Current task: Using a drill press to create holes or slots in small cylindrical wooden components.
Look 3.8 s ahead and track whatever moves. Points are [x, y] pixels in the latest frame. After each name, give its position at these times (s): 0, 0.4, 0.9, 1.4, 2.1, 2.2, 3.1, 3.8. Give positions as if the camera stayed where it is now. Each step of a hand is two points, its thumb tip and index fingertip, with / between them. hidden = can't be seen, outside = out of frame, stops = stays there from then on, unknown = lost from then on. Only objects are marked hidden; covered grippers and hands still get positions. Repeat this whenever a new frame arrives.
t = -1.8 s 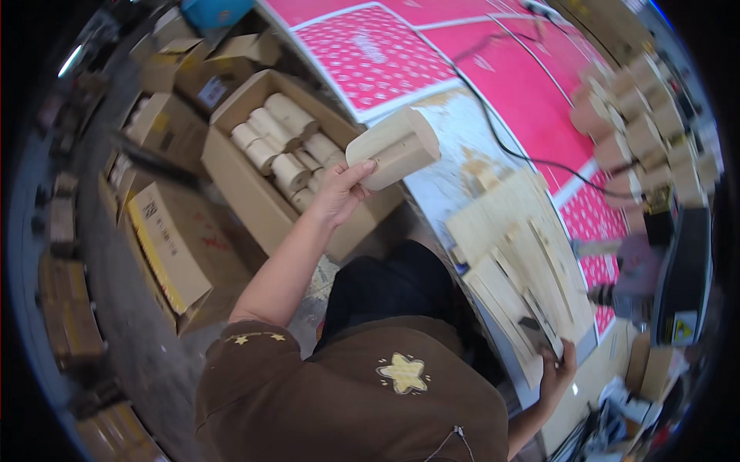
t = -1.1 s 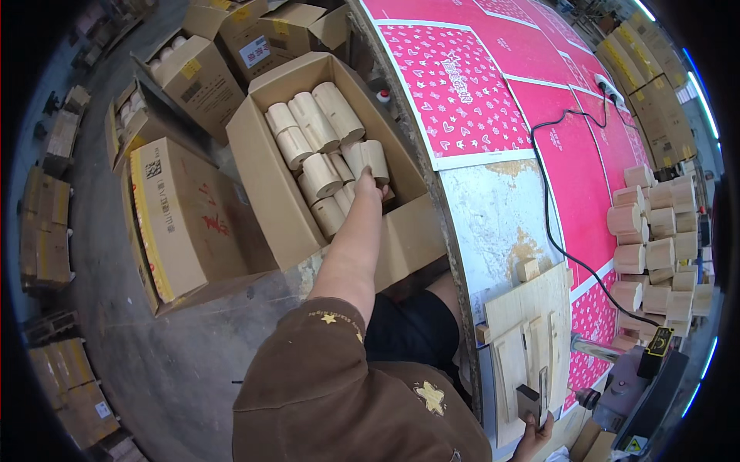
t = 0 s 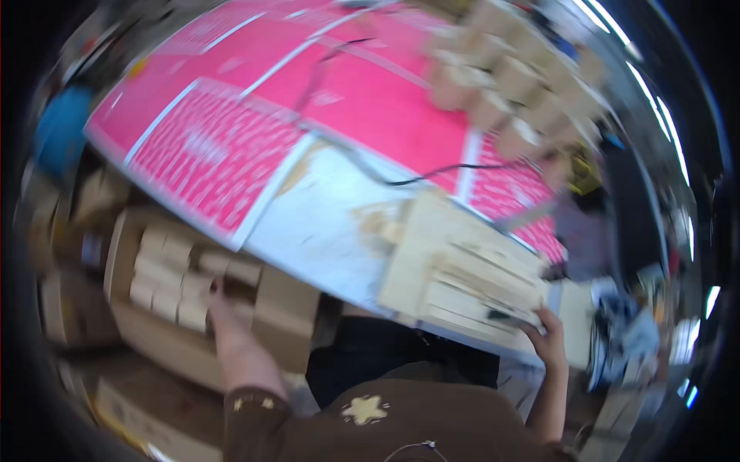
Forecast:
grooved wooden cylinder: hidden hidden [573, 160] [512, 141] [586, 363] [565, 355] [489, 305] [494, 274]
wooden jig with metal guide: [506, 316] [506, 316] [511, 310] [511, 310] [511, 310] [511, 310] [517, 313] [527, 291]
left hand: [230, 275]/[218, 267] [184, 273]/[192, 274] [366, 336]/[365, 323] [329, 337]/[327, 327] [549, 401]/[571, 346] [532, 384]/[541, 325] [486, 291]/[456, 267] [458, 294]/[465, 264]
right hand: [524, 326]/[532, 313] [517, 324]/[526, 311] [559, 179]/[563, 175] [508, 140]/[525, 135] [564, 386]/[588, 333] [547, 387]/[575, 320] [530, 318]/[537, 306] [533, 297]/[543, 283]

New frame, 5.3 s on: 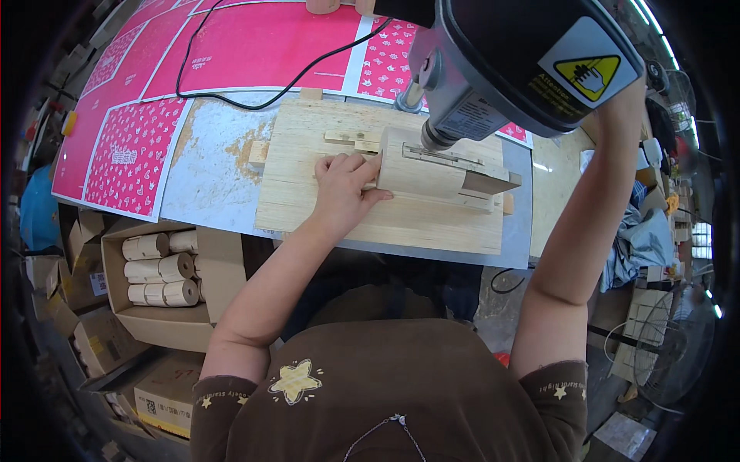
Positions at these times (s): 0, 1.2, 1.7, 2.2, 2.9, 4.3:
grooved wooden cylinder: [423, 167] [418, 165] [304, 187] [330, 210] [396, 162] [399, 163]
wooden jig with metal guide: [486, 181] [476, 181] [449, 204] [445, 206] [458, 174] [466, 179]
left hand: [387, 196]/[385, 156] [384, 190]/[382, 167] [274, 183]/[273, 190] [309, 198]/[293, 216] [371, 197]/[360, 148] [367, 198]/[362, 163]
right hand: [631, 79]/[613, 77] [486, 169]/[499, 146] [471, 210]/[478, 194] [471, 212]/[476, 195] [466, 179]/[474, 158] [625, 99]/[608, 84]

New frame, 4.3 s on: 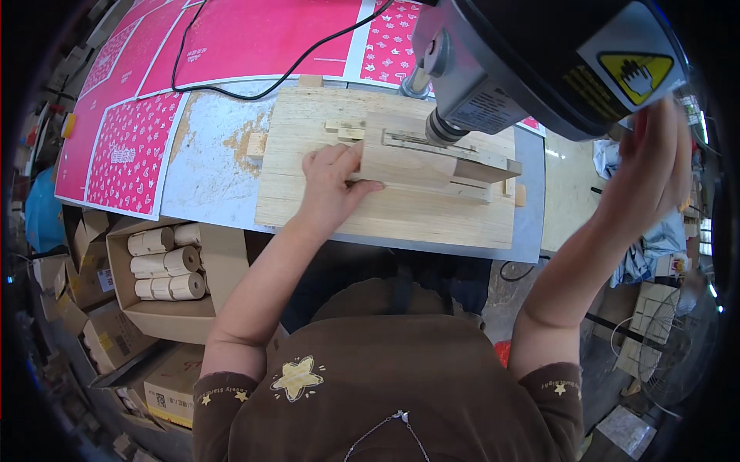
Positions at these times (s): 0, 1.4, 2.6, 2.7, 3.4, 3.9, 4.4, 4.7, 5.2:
grooved wooden cylinder: [408, 152] [427, 156] [433, 170] [426, 154] [407, 149] [413, 147] [423, 153] [436, 160] [446, 155]
wooden jig with metal guide: [479, 170] [495, 172] [496, 181] [488, 168] [483, 168] [488, 164] [494, 168] [501, 179] [518, 166]
drill press lever with red knob: [634, 136] hidden hidden hidden hidden [548, 179] [579, 188] [606, 197] [597, 196]
left hand: [374, 189]/[369, 153] [389, 181]/[385, 155] [399, 224]/[390, 171] [393, 200]/[383, 148] [369, 186]/[364, 143] [385, 185]/[381, 146] [387, 188]/[381, 148] [397, 192]/[393, 153] [408, 188]/[402, 151]
right hand: [656, 101]/[638, 82] [526, 125]/[539, 100] [494, 186]/[501, 161] [488, 176]/[494, 148] [674, 113]/[673, 106] [549, 181]/[540, 160] [648, 83]/[639, 85] [623, 164]/[605, 150] [597, 181]/[589, 170]

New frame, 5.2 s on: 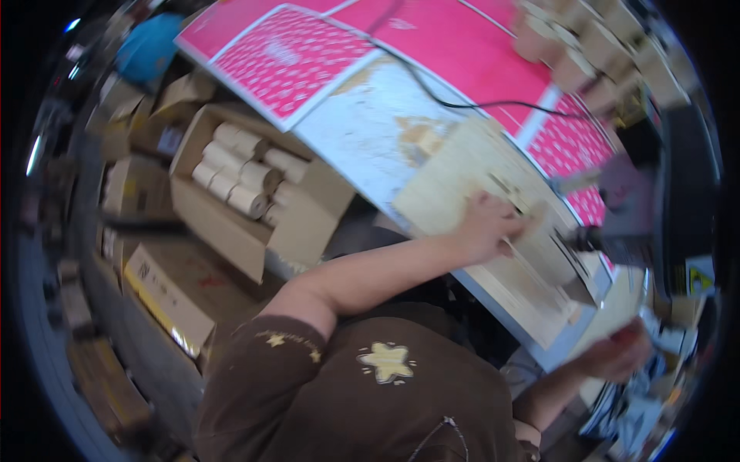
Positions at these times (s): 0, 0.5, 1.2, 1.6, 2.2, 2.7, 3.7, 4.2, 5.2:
grooved wooden cylinder: [546, 246] [529, 234] [316, 129] [281, 158] [281, 160] hidden hidden hidden [298, 173]
grooved wooden cylinder: hidden hidden hidden hidden hidden hidden [628, 162] [582, 359] [469, 237]
wooden jig with metal guide: [586, 284] [571, 273] [543, 292] [547, 292] [547, 298] [541, 292] stops
drill press lever with red knob: [626, 337] hidden hidden hidden hidden [686, 240] [686, 240] [686, 240] hidden
left hand: [503, 253]/[518, 223] [500, 249]/[508, 219] [281, 154]/[293, 147] [269, 165]/[279, 164] [273, 163]/[283, 160] [284, 175]/[288, 187] [438, 249]/[445, 239] [507, 380]/[560, 288] [470, 219]/[456, 186]
right hand: [635, 324]/[634, 314] [608, 269]/[617, 258] [555, 309]/[565, 298] [560, 308]/[573, 294] [555, 321]/[571, 312] [541, 311]/[553, 297] [626, 157]/[645, 167] [568, 401]/[633, 353] [548, 298]/[565, 286]

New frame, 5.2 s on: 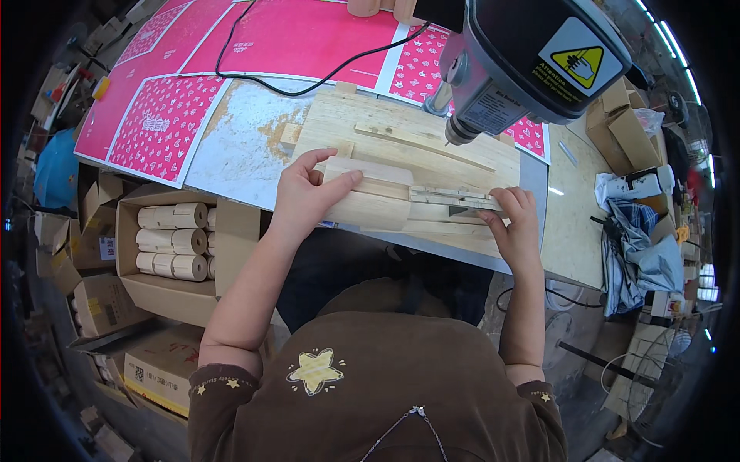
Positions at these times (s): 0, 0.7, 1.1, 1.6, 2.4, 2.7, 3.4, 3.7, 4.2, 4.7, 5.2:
grooved wooden cylinder: [367, 194] [413, 159] [415, 160] [414, 161] [433, 166] [443, 167] [441, 166] [437, 166] [338, 175] [415, 191] [414, 156]
wooden jig with metal guide: [468, 206] [471, 175] [478, 181] [478, 181] [495, 186] [501, 188] [500, 187] [496, 185] [473, 203] [470, 207] [469, 173]
drill press lever with red knob: hidden hidden hidden [616, 183] [623, 157] [625, 147] [622, 170] hidden hidden hidden hidden
left hand: [354, 177]/[335, 156] [386, 190]/[377, 151] [378, 189]/[381, 154] [376, 191]/[378, 159] [393, 193]/[398, 162] [405, 196]/[410, 162] [405, 197]/[407, 164] [407, 192]/[403, 167] [316, 167]/[311, 173] [399, 199]/[387, 185] [386, 189]/[378, 145]
right hand: [483, 213]/[493, 193] [471, 177]/[483, 160] [528, 162]/[537, 138] [619, 143]/[607, 135] [608, 68]/[614, 62] [617, 87]/[611, 85] [634, 129]/[619, 116] [555, 118]/[567, 93] [492, 212]/[501, 196] [475, 212]/[484, 194] [471, 182]/[477, 153]

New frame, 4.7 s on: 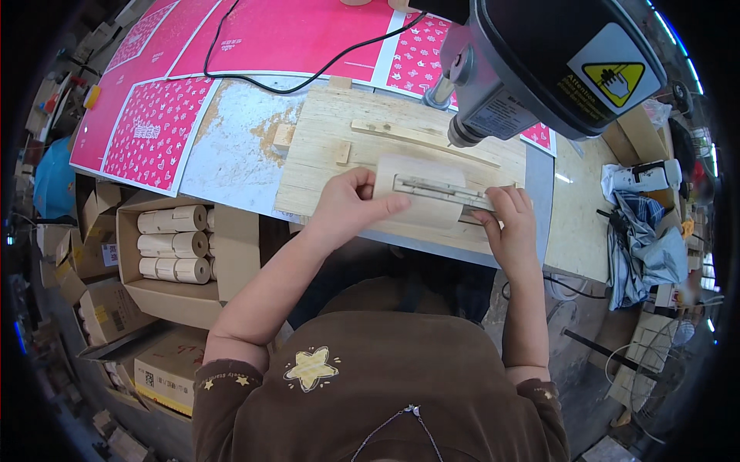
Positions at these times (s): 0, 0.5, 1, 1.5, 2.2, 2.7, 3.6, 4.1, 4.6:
grooved wooden cylinder: [419, 193] [416, 154] [421, 156] [418, 157] [446, 163] [447, 163] [347, 164] [394, 193] [438, 160]
wooden jig with metal guide: [476, 208] [474, 172] [487, 178] [483, 179] [507, 186] [503, 183] [483, 192] [464, 206] [494, 178]
left hand: [401, 202]/[389, 186] [388, 188]/[378, 144] [384, 187]/[385, 144] [383, 189]/[380, 153] [409, 195]/[412, 149] [410, 194]/[412, 150] [322, 190]/[309, 170] [372, 188]/[359, 198] [404, 197]/[400, 148]
right hand: [481, 213]/[491, 194] [477, 180]/[484, 150] [634, 53]/[629, 44] [518, 191]/[516, 174] [643, 80]/[632, 76] [521, 189]/[516, 175] [501, 202]/[511, 186] [484, 214]/[492, 197] [494, 185]/[506, 158]

